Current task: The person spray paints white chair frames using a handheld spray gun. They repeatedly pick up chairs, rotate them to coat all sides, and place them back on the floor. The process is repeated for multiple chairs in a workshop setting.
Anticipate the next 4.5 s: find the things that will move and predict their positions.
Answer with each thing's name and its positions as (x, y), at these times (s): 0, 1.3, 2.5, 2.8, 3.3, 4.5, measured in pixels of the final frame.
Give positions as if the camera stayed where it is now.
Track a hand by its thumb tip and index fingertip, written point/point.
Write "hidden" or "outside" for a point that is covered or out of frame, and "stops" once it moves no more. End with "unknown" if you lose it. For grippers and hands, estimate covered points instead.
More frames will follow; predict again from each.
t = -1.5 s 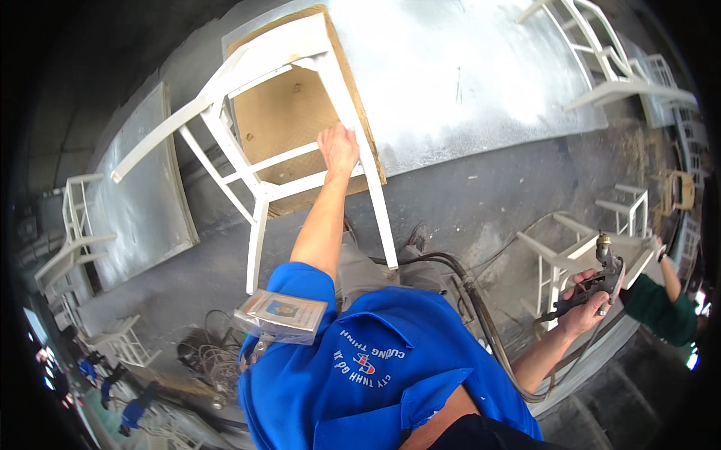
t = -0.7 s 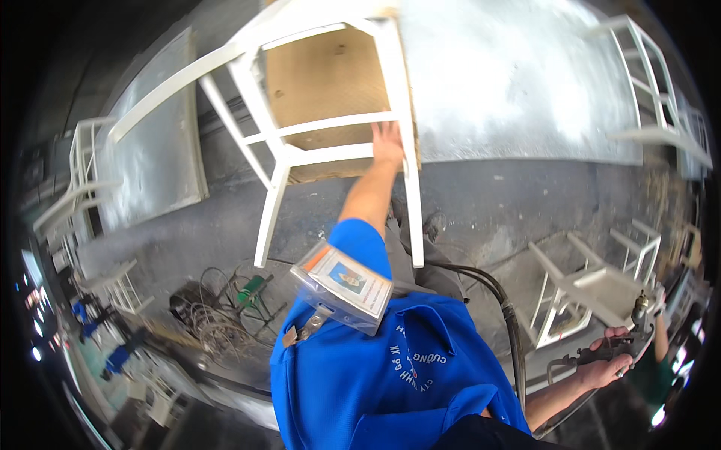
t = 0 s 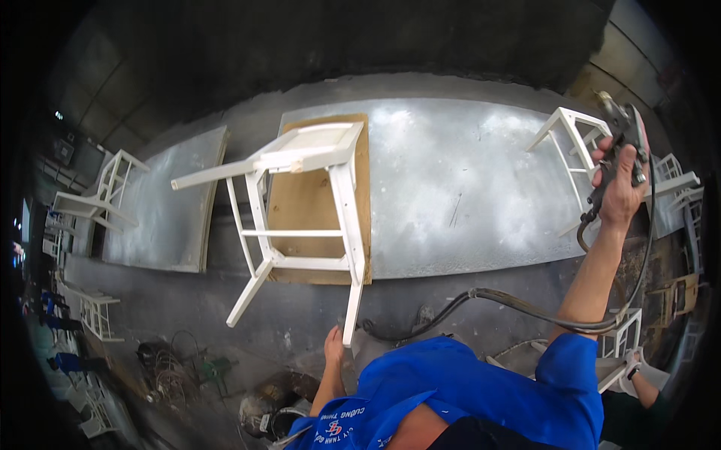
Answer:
metal spray gun: (623, 141) (662, 159) hidden hidden hidden (681, 169)
black spray hose: (524, 306) (581, 327) (585, 330) (595, 332) (600, 331) (483, 338)
left hand: (340, 331)/(337, 326) (679, 174)/(688, 173) (696, 183)/(694, 187) unknown
right hand: (626, 141)/(618, 120) (655, 143)/(667, 112) (670, 142)/(678, 131) (681, 143)/(692, 134) unknown

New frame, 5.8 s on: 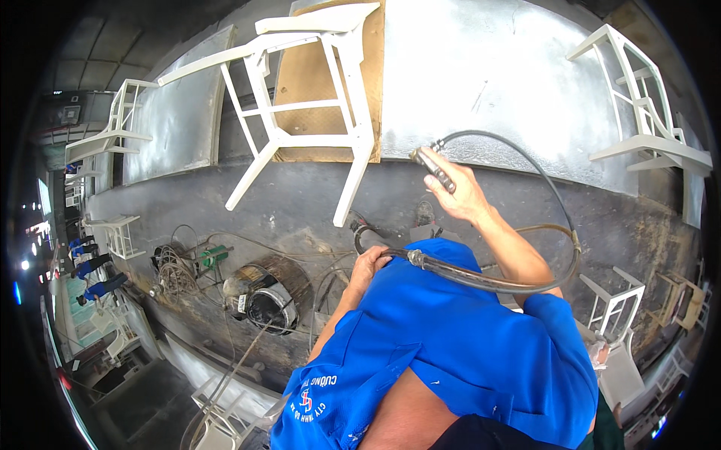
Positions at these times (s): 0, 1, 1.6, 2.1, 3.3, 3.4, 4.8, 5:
metal spray gun: (434, 168) (438, 158) (435, 127) (451, 160) hidden hidden hidden hidden
black spray hose: (473, 278) (475, 253) (470, 261) (479, 255) (558, 371) (560, 372) (538, 443) (502, 396)
right hand: (426, 178)/(424, 150) (433, 172)/(426, 148) (428, 139)/(420, 108) (443, 170)/(442, 148) unknown

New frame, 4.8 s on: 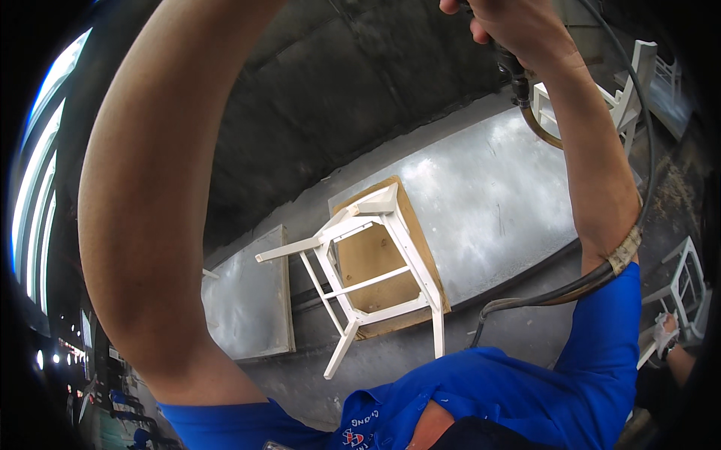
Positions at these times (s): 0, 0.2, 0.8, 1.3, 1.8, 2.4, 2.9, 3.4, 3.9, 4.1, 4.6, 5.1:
metal spray gun: (504, 54) (513, 93) (508, 292) (478, 267) (475, 256) (493, 300) (474, 307) (450, 310) (335, 319) (355, 321) (314, 331) (359, 356)
black spray hose: (552, 297) (531, 314) (523, 382) (499, 378) (493, 379) (483, 400) (476, 405) (465, 404) (393, 407) (382, 421) (352, 426) (361, 431)
left hand: outside (545, 8)/outside (468, 377)/(477, 370) (443, 386)/(448, 382) (436, 390)/(442, 384) (432, 388)/(440, 382) (432, 388)/(440, 382) (423, 389)/(431, 381) (379, 396)/(385, 389) (374, 402)/(380, 395) (350, 406)/(355, 401) (337, 410)/(343, 406)
right hand: outside (483, 32)/(476, 24) (504, 300)/(502, 276) (474, 275)/(467, 254) (470, 263)/(464, 243) (489, 308)/(488, 283) (468, 317)/(468, 290) (445, 321)/(443, 292) (332, 330)/(330, 306) (346, 329)/(356, 304) (311, 340)/(310, 318) (353, 361)/(358, 343)

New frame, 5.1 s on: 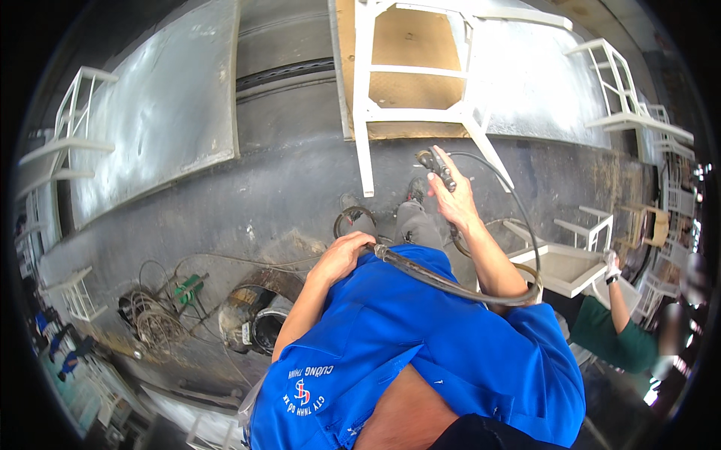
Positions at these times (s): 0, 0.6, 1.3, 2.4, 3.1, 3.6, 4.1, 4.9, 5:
white wooden chair: (419, 65) (419, 65) (419, 65) (447, 105) (434, 99) (450, 61) stops
metal spray gun: (438, 168) (493, 180) (510, 241) (526, 260) (523, 266) (520, 256) (533, 224) (539, 219) (540, 221)
black spray hose: (434, 279) (429, 284) (464, 287) (492, 262) (490, 273) (485, 272) (477, 298) stops
left hand: (360, 250)/(373, 243) (363, 248)/(371, 244) (418, 215)/(416, 209) (441, 121)/(443, 133) (406, 113)/(412, 124) (428, 215)/(425, 218) (402, 260)/(388, 271) (395, 265)/(382, 256) (395, 263)/(382, 254)
right hand: (430, 175)/(433, 148) (484, 180)/(500, 163) (500, 247)/(517, 227) (519, 277)/(532, 252) (517, 284)/(528, 258) (514, 273)/(524, 249) (527, 233)/(535, 213) (530, 223)/(543, 204) (531, 224)/(544, 205)

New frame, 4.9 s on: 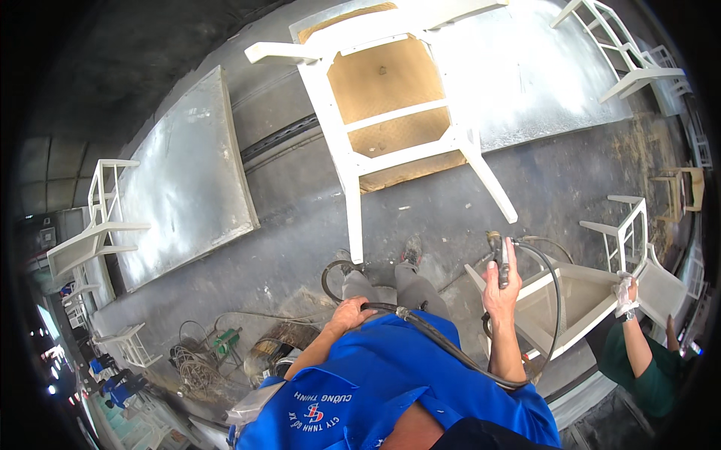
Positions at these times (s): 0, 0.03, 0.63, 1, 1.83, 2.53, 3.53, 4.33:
metal spray gun: (500, 256) (500, 259) (377, 125) (397, 81) (279, 191) (229, 149) (226, 140) (283, 194)
black spray hose: (442, 340) (441, 342) (273, 322) (217, 310) (162, 261) (126, 240) (124, 245) (141, 260)
left hand: (375, 313)/(366, 305) (374, 312)/(365, 303) (308, 282)/(306, 272) (290, 282)/(289, 273) (232, 255)/(235, 248) (218, 251)/(221, 247) (214, 253)/(220, 247) (208, 255)/(212, 251)
right hand: (487, 264)/(504, 238) (488, 265)/(506, 239) (363, 139)/(384, 103) (374, 90)/(400, 57) (270, 195)/(286, 172) (226, 156)/(232, 129) (221, 145)/(231, 118) (272, 193)/(294, 176)

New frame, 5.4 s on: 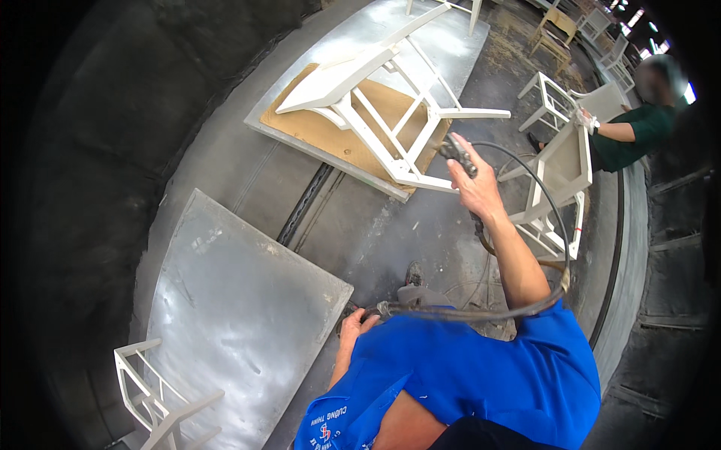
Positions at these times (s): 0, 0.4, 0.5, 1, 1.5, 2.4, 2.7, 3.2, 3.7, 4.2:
white wooden chair: (381, 101) (381, 101) (381, 101) (381, 101) (381, 101) (375, 106) (374, 102) (385, 61) outside outside
metal spray gun: (457, 155) (537, 188) (543, 209) (550, 253) hidden hidden hidden (490, 127) stops
black spray hose: (445, 314) (484, 292) (475, 286) (540, 292) (551, 265) (497, 159) stops
left hand: (377, 318)/(374, 315) (423, 291)/(415, 284) (436, 284)/(431, 275) (522, 294)/(527, 288) (535, 260)/(546, 253) (305, 113)/(316, 119) (308, 111)/(317, 114) (325, 44)/(325, 51) outside outside
right hand: (453, 164)/(455, 137) (536, 188)/(543, 169) (542, 208)/(551, 191) (545, 255)/(557, 238) (569, 177)/(576, 158) (417, 42)/(454, 43) (403, 46)/(434, 50) (512, 21)/(520, 30) (523, 48)/(522, 55) (494, 40)/(495, 38)

